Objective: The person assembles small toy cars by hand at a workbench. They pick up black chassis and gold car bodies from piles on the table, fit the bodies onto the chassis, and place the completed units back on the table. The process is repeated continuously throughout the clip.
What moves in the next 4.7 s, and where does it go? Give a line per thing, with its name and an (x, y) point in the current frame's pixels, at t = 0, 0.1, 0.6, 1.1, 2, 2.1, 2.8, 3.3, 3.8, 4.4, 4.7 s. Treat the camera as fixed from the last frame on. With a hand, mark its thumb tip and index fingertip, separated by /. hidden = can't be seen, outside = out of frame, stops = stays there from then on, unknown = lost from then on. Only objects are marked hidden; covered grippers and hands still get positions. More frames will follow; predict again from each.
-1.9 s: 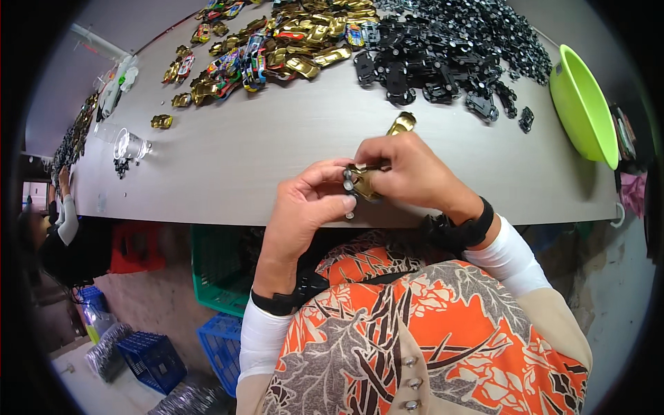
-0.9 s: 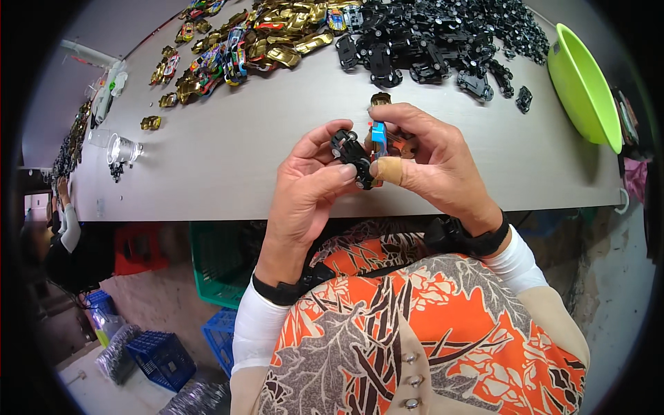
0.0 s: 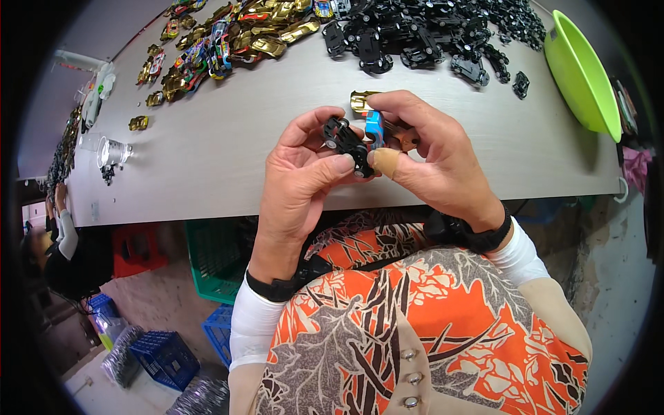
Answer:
black toy car chassis: (349, 145) (352, 148) (356, 154) (365, 160) (367, 165) (368, 166) (369, 165) (371, 172) (365, 166) (373, 170) (371, 176)
blue and red car body with gold inside: (375, 137) (372, 139) (364, 149) (375, 155) (376, 162) (377, 163) (379, 164) (380, 171) (373, 160) (365, 162) (366, 168)
small metal-tipped hand tool: hidden hidden hidden hidden hidden hidden hidden hidden hidden (400, 153) (404, 173)
left hand: (351, 158)/(340, 109) (352, 160)/(342, 111) (358, 164)/(351, 121) (366, 167)/(370, 129) (371, 172)/(363, 139) (371, 173)/(363, 141) (362, 171)/(366, 151) (367, 174)/(365, 150) (378, 181)/(373, 147) (377, 165)/(377, 153) (380, 176)/(379, 168)
right hand: (379, 156)/(373, 112) (379, 160)/(371, 117) (376, 167)/(360, 125) (376, 168)/(376, 133) (380, 164)/(374, 145) (380, 164)/(374, 146) (381, 159)/(376, 138) (381, 163)/(372, 148) (382, 163)/(381, 133) (391, 173)/(386, 134) (410, 169)/(407, 170)

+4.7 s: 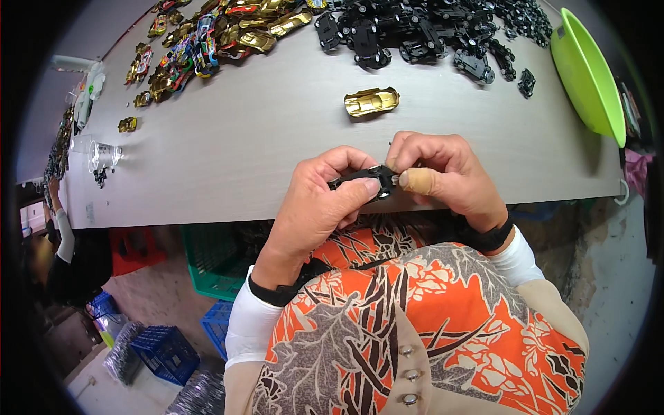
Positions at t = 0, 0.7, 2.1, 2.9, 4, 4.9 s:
black toy car chassis: (365, 182) (355, 167) (353, 203) (352, 198) (348, 194) (321, 218)
blue and red car body with gold inside: (360, 173) (334, 157) (361, 191) (370, 188) (345, 186) (319, 212)
small metal-tipped hand tool: (400, 179) (389, 179) (387, 180) (387, 177) (386, 191) (372, 190)
left hand: (375, 182)/(375, 172) (360, 177)/(361, 158) (386, 215)/(355, 166) (382, 215)/(359, 177) (366, 197)/(363, 187) (331, 224)/(332, 211)
right hand: (407, 176)/(404, 176) (390, 183)/(378, 169) (386, 187)/(378, 174) (381, 192)/(383, 180) (390, 196)/(386, 194) (369, 196)/(359, 187)

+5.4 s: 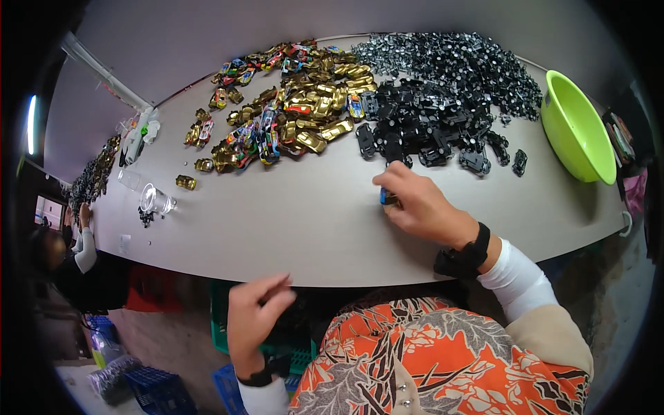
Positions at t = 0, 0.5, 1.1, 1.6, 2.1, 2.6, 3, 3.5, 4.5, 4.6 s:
blue car body with gold inside: (389, 196) (429, 214) (401, 225) (409, 212) (407, 215) (401, 223) (392, 233) (393, 233) (393, 258) (394, 258)
black toy car chassis: (365, 140) (368, 146) (343, 173) (354, 222) (364, 226) (374, 231) (383, 235) (389, 238) (398, 265) (398, 265)
small metal-tipped hand tool: hidden hidden hidden hidden hidden hidden (408, 242) (412, 244) (422, 264) (423, 264)
left hand: (291, 294)/(286, 273) (358, 156)/(365, 137) (347, 189)/(344, 161) (353, 224)/(349, 196) (359, 230)/(354, 200) (372, 237)/(364, 202) (385, 247)/(377, 213) (388, 247)/(390, 222) (404, 264)/(406, 260) (403, 265)/(406, 262)
right hand: (397, 204)/(382, 186) (441, 224)/(441, 211) (412, 240)/(416, 225) (422, 214)/(423, 204) (410, 224)/(409, 203) (398, 238)/(404, 211) (398, 249)/(397, 221) (396, 249)/(395, 226) (425, 265)/(420, 260) (424, 266)/(419, 261)

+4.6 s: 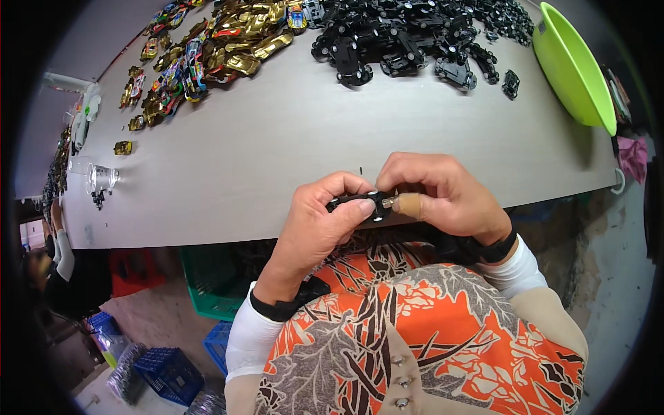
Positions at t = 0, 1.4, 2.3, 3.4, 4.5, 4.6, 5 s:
blue car body with gold inside: (355, 195) (364, 188) (249, 271) hidden hidden hidden hidden
black toy car chassis: (361, 204) (356, 199) (246, 280) hidden hidden hidden hidden
black toy car chassis: (351, 64) (351, 64) (351, 64) (377, 131) (279, 181) (287, 180) (312, 175)
white patterned car body with gold inside: (243, 63) (243, 63) (243, 63) (257, 80) (343, 207) (345, 175) (313, 160)
gold car body: (273, 46) (273, 46) (273, 46) (298, 89) (265, 71) stops
small metal-tipped hand tool: (393, 202) (396, 189) (382, 80) hidden hidden hidden (335, 150)
left hand: (368, 204)/(372, 199) (369, 207)/(373, 190) (256, 283)/(255, 264) (293, 102)/(290, 92) (262, 169)/(270, 154) (268, 172)/(278, 154) (303, 166)/(304, 146)
right hand: (395, 205)/(387, 199) (403, 195)/(397, 188) (389, 82)/(375, 73) (402, 130)/(385, 113) (360, 210)/(350, 190) (359, 183)/(350, 158) (330, 167)/(319, 140)

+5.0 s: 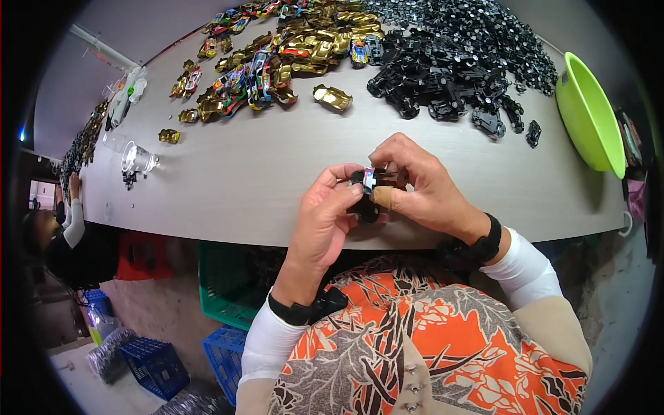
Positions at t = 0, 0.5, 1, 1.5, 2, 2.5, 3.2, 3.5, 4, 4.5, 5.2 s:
black toy car chassis: (363, 197) (358, 183) (370, 182) (363, 188) (365, 184) (363, 186) (370, 188) (373, 190) (382, 198) (389, 214) (388, 216)
white patterned car body with gold inside: (370, 184) (383, 180) (392, 175) (392, 175) (395, 177) (401, 176) (403, 181) (389, 188) (389, 198) (394, 209) (385, 209)
small metal-tipped hand tool: (388, 177) (409, 180) (413, 181) hidden hidden hidden (418, 190) (407, 202) (407, 210) (415, 206) (414, 217)
left hand: (360, 187)/(360, 170) (378, 184)/(363, 153) (384, 180)/(375, 151) (364, 184)/(362, 156) (375, 190)/(362, 162) (362, 191)/(361, 157) (369, 198)/(368, 159) (380, 204)/(375, 163) (386, 219)/(385, 175) (386, 219)/(394, 188) (401, 226)/(401, 217)
right hand: (381, 192)/(375, 167) (419, 189)/(401, 167) (399, 190)/(397, 174) (411, 185)/(404, 172) (398, 195)/(395, 175) (403, 194)/(400, 163) (403, 196)/(407, 166) (402, 206)/(398, 180) (400, 216)/(391, 188) (400, 216)/(402, 196) (413, 216)/(411, 210)

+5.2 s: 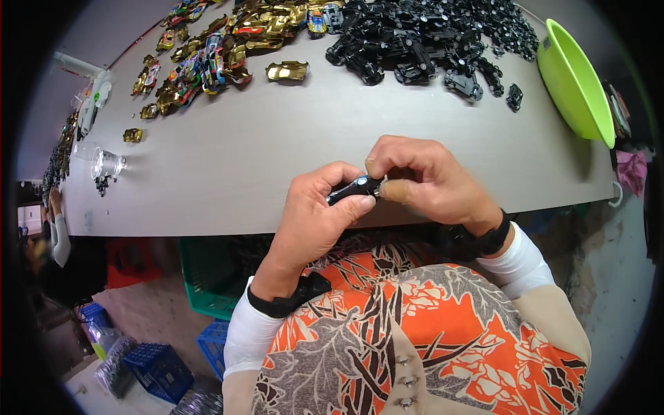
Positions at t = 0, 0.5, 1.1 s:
black toy car chassis: (355, 191) (338, 175) (350, 206)
white patterned car body with gold inside: (351, 184) (336, 160) (349, 195)
left hand: (370, 201)/(370, 191) (338, 175)/(330, 152) (363, 210)/(368, 198)

